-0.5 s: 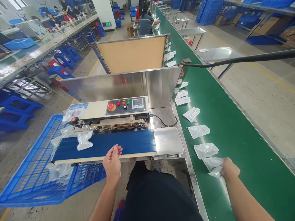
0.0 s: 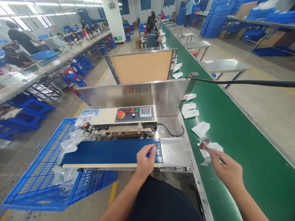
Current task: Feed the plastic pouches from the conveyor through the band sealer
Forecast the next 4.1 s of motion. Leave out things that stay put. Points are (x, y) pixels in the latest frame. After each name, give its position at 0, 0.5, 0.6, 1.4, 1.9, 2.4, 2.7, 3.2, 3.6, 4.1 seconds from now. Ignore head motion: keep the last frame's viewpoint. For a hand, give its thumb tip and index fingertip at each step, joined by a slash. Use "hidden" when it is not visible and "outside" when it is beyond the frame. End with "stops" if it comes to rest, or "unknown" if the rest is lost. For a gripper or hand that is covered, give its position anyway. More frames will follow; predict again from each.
white plastic pouch: (205, 146) (157, 146) (153, 144) (56, 151) (56, 151) (56, 151) (56, 151) hidden hidden hidden
white plastic pouch: (206, 157) (162, 159) (158, 156) (145, 161) (150, 150) (86, 149) stops
white plastic pouch: (206, 161) (180, 163) (175, 160) (172, 169) (174, 161) (164, 155) (155, 150) (160, 145) (144, 144) (121, 143)
white plastic pouch: (214, 149) (214, 149) (214, 149) (214, 149) (214, 149) (214, 149) (214, 149) (214, 149) (214, 149) (238, 213)
left hand: (156, 148)/(156, 144) (158, 138)/(154, 150) (154, 136)/(151, 148) (158, 147)/(164, 146) (156, 139)/(154, 148) (150, 149)/(147, 142) (157, 145)/(163, 148) (158, 136)/(155, 144) (139, 138)/(139, 139) (134, 143)/(133, 142)
right hand: (209, 152)/(207, 151) (169, 140)/(175, 144) (163, 138)/(169, 141) (166, 142)/(166, 140) (163, 139)/(170, 141) (161, 133)/(164, 136) (163, 144)/(162, 141) (165, 137)/(168, 140) (176, 141)/(176, 143) (246, 194)/(246, 194)

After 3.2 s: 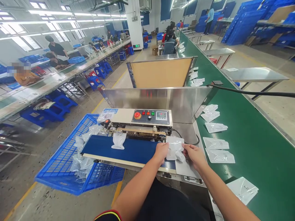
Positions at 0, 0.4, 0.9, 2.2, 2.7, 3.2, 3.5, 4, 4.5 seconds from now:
white plastic pouch: (175, 149) (157, 145) (136, 141) (136, 141) hidden hidden hidden hidden hidden
white plastic pouch: (237, 168) (237, 168) outside (188, 143) (100, 134) stops
white plastic pouch: (242, 191) (242, 191) (242, 191) (201, 170) (179, 155) (179, 157) (179, 153) (152, 144) (138, 136)
white plastic pouch: (220, 157) (220, 157) (220, 157) (212, 177) (192, 161) (200, 170) (203, 177) (186, 158) (176, 153)
left hand: (172, 140)/(169, 148) (152, 139)/(152, 141) (148, 143)/(147, 142) (180, 146)/(180, 155) (152, 143)/(152, 143) (174, 150)/(178, 150) (173, 145)/(170, 154) (155, 145)/(152, 140) (173, 148)/(173, 151)
right hand: (180, 142)/(182, 146) (192, 148)/(191, 150) outside (193, 150)/(196, 157) (174, 139)/(176, 143) (184, 145)/(184, 144) (183, 148)/(187, 153) (174, 137)/(176, 143) (182, 150)/(180, 149)

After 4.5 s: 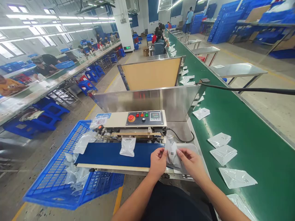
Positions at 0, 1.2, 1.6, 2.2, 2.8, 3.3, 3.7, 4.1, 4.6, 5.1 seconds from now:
white plastic pouch: (172, 153) (135, 143) (135, 143) (135, 143) hidden hidden hidden hidden hidden hidden
white plastic pouch: (236, 178) (236, 178) (237, 178) (237, 178) (192, 154) (186, 164) (175, 157) (174, 160) (173, 155) (157, 147)
white plastic pouch: (240, 206) hidden hidden (242, 187) (185, 143) (175, 150) (161, 146) (143, 148) stops
white plastic pouch: (224, 154) (224, 154) (224, 154) (244, 161) (196, 155) (187, 166) (176, 160) (174, 166) (186, 172) (170, 157)
white plastic pouch: (219, 140) (219, 140) (219, 140) (244, 156) (205, 162) (197, 169) (186, 163) (183, 170) (198, 177) (182, 161)
left hand: (169, 149)/(169, 151) (156, 144)/(155, 143) (162, 147)/(160, 146) (146, 149)/(145, 149) (179, 144)/(178, 139) (170, 145)/(172, 155) (157, 140)/(157, 147) (168, 155)/(167, 150) (169, 145)/(166, 157) (153, 140)/(152, 146)

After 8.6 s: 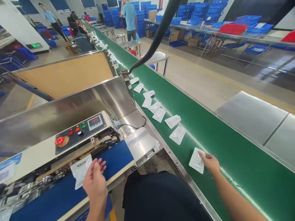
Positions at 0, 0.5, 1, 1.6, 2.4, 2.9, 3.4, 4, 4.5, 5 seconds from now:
white plastic pouch: (197, 160) hidden hidden (81, 179) hidden hidden hidden hidden hidden hidden
white plastic pouch: (177, 134) hidden hidden (116, 177) (88, 179) (100, 190) (108, 166) (82, 173) outside outside
white plastic pouch: (173, 121) (173, 121) (164, 137) (153, 157) (138, 157) (146, 155) (153, 153) (137, 154) (129, 154) (121, 150)
left hand: (97, 162)/(97, 160) (97, 175)/(100, 171) (87, 202)/(92, 197) (125, 149)/(131, 151) (123, 157)/(125, 153) (131, 151)/(134, 146) (127, 145)/(129, 147) (104, 163)/(104, 160) (121, 151)/(127, 160) (114, 145)/(118, 149)

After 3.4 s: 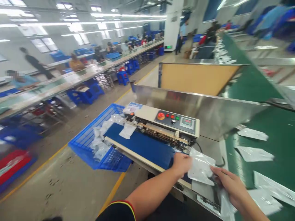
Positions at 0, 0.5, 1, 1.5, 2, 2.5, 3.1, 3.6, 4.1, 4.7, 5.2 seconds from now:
white plastic pouch: (201, 167) (178, 147) (144, 128) (144, 128) (144, 128) hidden hidden hidden hidden hidden hidden
white plastic pouch: (226, 206) (207, 181) (198, 170) (187, 154) (163, 140) (163, 140) (163, 140) (163, 140) hidden hidden hidden
white plastic pouch: hidden outside outside outside outside outside outside (292, 214) (200, 161) (165, 146) (165, 146)
white plastic pouch: hidden hidden hidden hidden outside outside outside outside (204, 180) (193, 169) (196, 163)
white plastic pouch: hidden outside outside outside outside outside outside hidden (225, 178) (202, 173) (207, 172)
white plastic pouch: hidden outside outside outside outside outside outside outside (247, 180) (212, 171) (220, 163)
left hand: (194, 158)/(194, 161) (175, 150)/(173, 147) (196, 160)/(191, 170) (185, 145)/(182, 149) (158, 143)/(157, 141) (188, 148)/(185, 145) (168, 151)/(166, 149) (192, 166)/(190, 163) (195, 153)/(188, 162) (191, 167)/(190, 160) (195, 157)/(185, 166)
right hand: (209, 165)/(211, 170) (201, 148)/(200, 154) (203, 163)/(199, 164) (192, 149)/(193, 153) outside unknown

